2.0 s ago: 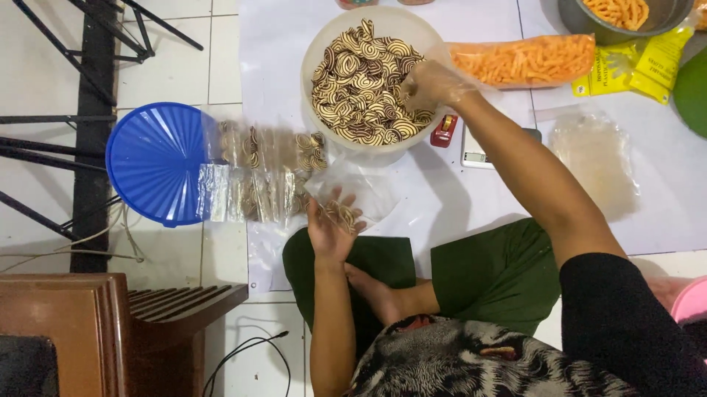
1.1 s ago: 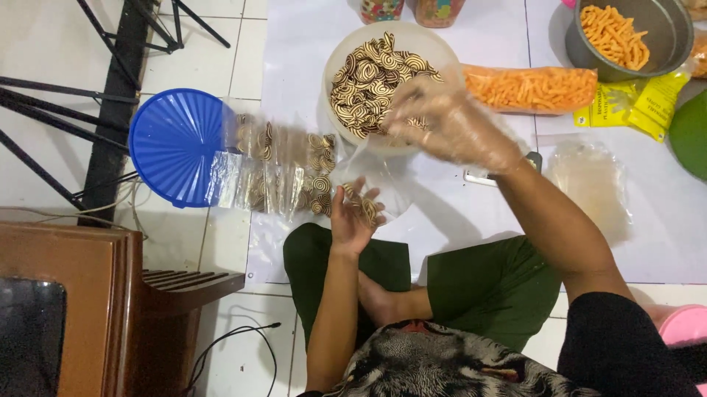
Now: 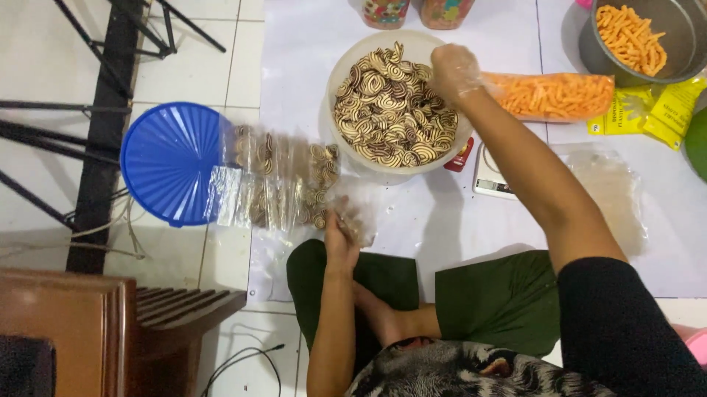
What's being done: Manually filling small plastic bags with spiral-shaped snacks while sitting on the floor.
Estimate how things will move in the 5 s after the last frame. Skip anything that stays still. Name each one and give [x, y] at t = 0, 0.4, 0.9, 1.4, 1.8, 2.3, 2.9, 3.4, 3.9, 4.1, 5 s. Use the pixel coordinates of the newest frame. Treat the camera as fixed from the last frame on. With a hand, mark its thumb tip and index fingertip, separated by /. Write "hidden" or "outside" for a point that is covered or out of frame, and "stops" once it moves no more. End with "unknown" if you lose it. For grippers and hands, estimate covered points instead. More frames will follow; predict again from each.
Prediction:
clear plastic bag of spiral snacks: [353, 215] [367, 209] [401, 230] [466, 244] [523, 200] [506, 159] [499, 154] [499, 154] [499, 154] [499, 154] [481, 184]
left hand: [331, 208]/[345, 197] [339, 201]/[355, 191] [355, 218]/[370, 203] [421, 243]/[436, 226] [417, 262]/[418, 245] [355, 255]/[351, 244] [369, 239]/[370, 232] [371, 242]/[373, 235] [368, 244]/[370, 236] [370, 243]/[371, 236] [382, 244]/[380, 234]
right hand: [441, 79]/[445, 75] [418, 157]/[421, 145] [431, 251]/[424, 224] [532, 253]/[524, 243] [553, 172]/[547, 165] [511, 161]/[519, 165] [496, 202]/[511, 162] [485, 193]/[517, 168] [508, 183]/[510, 187] [508, 185]/[508, 181] [481, 180]/[488, 184]

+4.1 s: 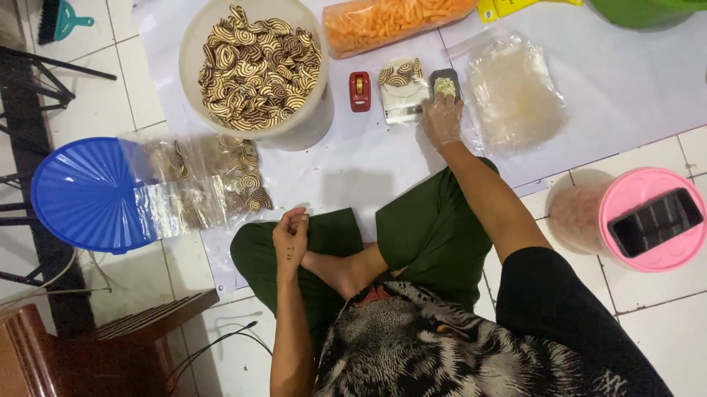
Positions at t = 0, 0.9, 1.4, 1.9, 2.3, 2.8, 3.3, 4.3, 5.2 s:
clear plastic bag of spiral snacks: [402, 84] [392, 122] [341, 216] [335, 207] [339, 207] [313, 216] [298, 220] [247, 217] [313, 199]
left hand: [304, 219]/[304, 211] [314, 215]/[311, 206] [303, 210]/[330, 201] [292, 208]/[317, 204] [295, 210]/[319, 207] [335, 223]/[298, 200] [314, 223]/[271, 197] [240, 222]/[215, 199] [292, 197]/[269, 172]
right hand: [429, 113]/[427, 108] [391, 118]/[398, 120] [357, 188]/[370, 200] [337, 171]/[329, 169] [342, 191]/[329, 170] [320, 200]/[344, 213] [304, 214]/[317, 226] [306, 110]/[308, 103] [308, 165]/[302, 146]

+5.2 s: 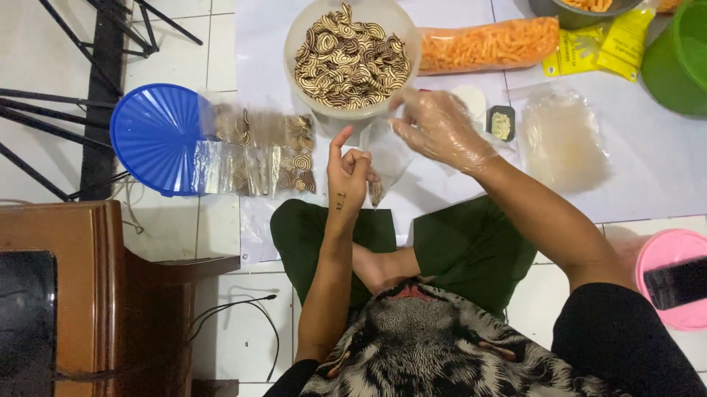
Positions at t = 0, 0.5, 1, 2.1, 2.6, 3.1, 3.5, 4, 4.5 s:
clear plastic bag of spiral snacks: [381, 163] [447, 120] [465, 98] [461, 110] [463, 114] [430, 164] [408, 198] [356, 190] [329, 183]
left hand: [364, 156]/[348, 130] [381, 170]/[376, 148] [361, 180]/[363, 164] [362, 175]/[363, 162] [362, 178]/[364, 165] [350, 160]/[375, 166] [367, 180]/[385, 169] [326, 180]/[342, 176] [296, 183]/[307, 176]
right hand: [396, 125]/[394, 109] [461, 100]/[458, 99] [460, 87]/[472, 91] [468, 153]/[482, 117] [476, 124]/[476, 123] [441, 129]/[439, 129] [410, 156]/[402, 120] [393, 71]/[385, 65] [348, 59]/[350, 58]

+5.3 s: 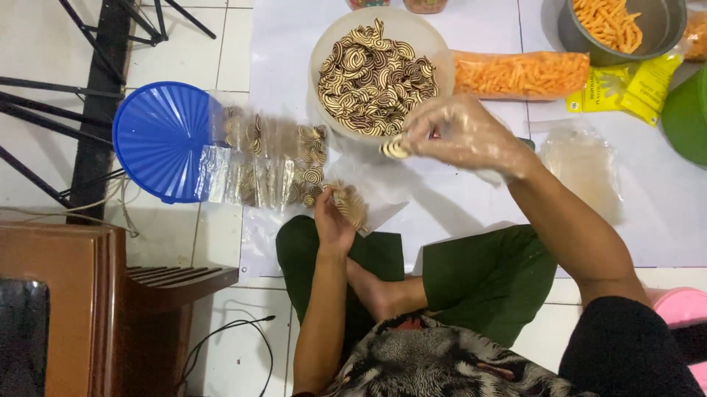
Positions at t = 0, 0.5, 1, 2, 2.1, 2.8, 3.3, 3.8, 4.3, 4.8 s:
clear plastic bag of spiral snacks: [360, 202] [407, 176] [460, 202] [449, 174] [460, 177] [439, 177] [451, 179] [452, 169] [444, 164] [447, 197]
spiral snack piece: [394, 148] [437, 142] hidden hidden hidden hidden hidden hidden hidden hidden
left hand: [326, 187]/[340, 188] [391, 211]/[372, 175] [419, 219]/[415, 184] [383, 197]/[404, 182] [388, 200]/[404, 182] [387, 187]/[395, 176] [386, 181]/[394, 174] [415, 171]/[417, 144] [429, 210]/[420, 179] [434, 201]/[430, 178]
right hand: [410, 152]/[409, 152] [472, 158]/[443, 144] [495, 203]/[488, 180] [518, 188]/[486, 185] [525, 195]/[488, 187] [474, 221]/[473, 203] [502, 204]/[491, 209] [452, 189]/[449, 170] [447, 216]/[449, 178] [448, 231]/[441, 199]

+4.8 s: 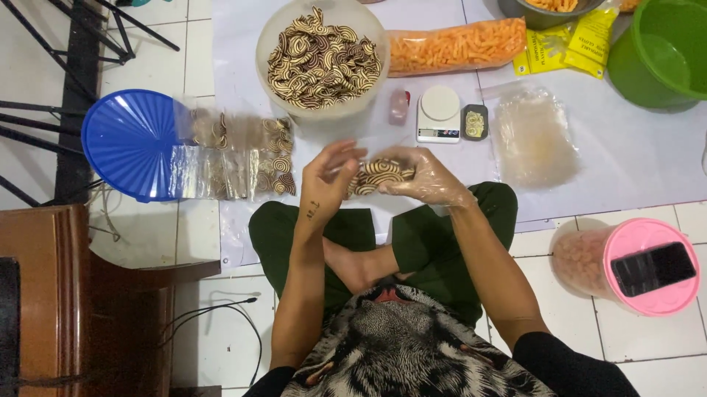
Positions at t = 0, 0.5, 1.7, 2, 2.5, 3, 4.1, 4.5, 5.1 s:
clear plastic bag of spiral snacks: [381, 160] [381, 179] [394, 159] [385, 138] [379, 141] [379, 138] [380, 124] [393, 138] [387, 136]
small pale yellow sachet: hidden hidden hidden hidden hidden [471, 98] [386, 120] [393, 137] [402, 159]
left hand: [360, 160]/[357, 141] [373, 172]/[373, 171] [369, 155]/[374, 152] [365, 143]/[367, 138] [358, 145]/[362, 138] [362, 137]/[365, 129] [342, 147]/[334, 125] [371, 156]/[377, 139] [374, 164]/[371, 146]
right hand: [383, 190]/[375, 161] [410, 159]/[402, 144] [438, 117]/[433, 111] [465, 121]/[458, 115] [461, 121]/[460, 119] [474, 101]/[472, 103] [392, 128]/[390, 116] [403, 136]/[395, 127] [414, 152]/[405, 143]

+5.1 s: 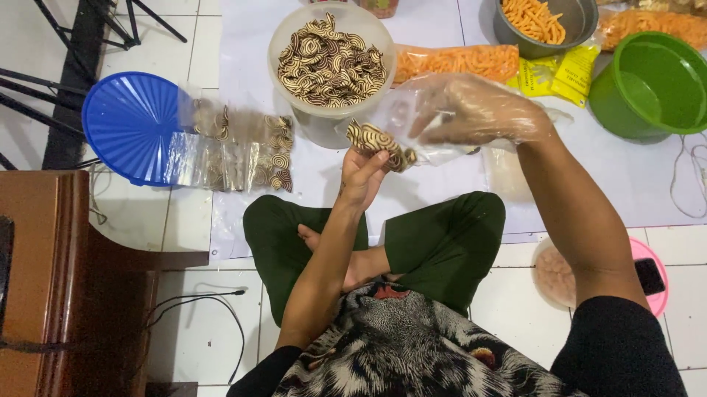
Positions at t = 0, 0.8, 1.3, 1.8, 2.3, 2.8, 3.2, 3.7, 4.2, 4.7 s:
clear plastic bag of spiral snacks: [400, 130] [394, 129] [390, 124] [408, 121] [407, 122] [398, 128] [395, 130] [372, 138] [386, 171] [389, 154]
small pale yellow sachet: [410, 156] hidden hidden [412, 137] [399, 134] hidden hidden hidden hidden hidden
left hand: [383, 158]/[381, 141] [381, 151]/[369, 126] [375, 146]/[357, 117] [373, 145]/[359, 111] [380, 146]/[357, 109] [384, 152]/[363, 110] [366, 155]/[361, 129] [339, 150]/[348, 149] [363, 194]/[344, 144] [354, 141]/[369, 142]
right hand: [427, 143]/[419, 135] [394, 154]/[396, 145] [388, 152]/[389, 149] [428, 133]/[429, 128] [415, 134]/[414, 124] [389, 148]/[397, 123] [448, 89]/[439, 82] [408, 145]/[417, 98] [399, 146]/[389, 152] [423, 122]/[411, 121]

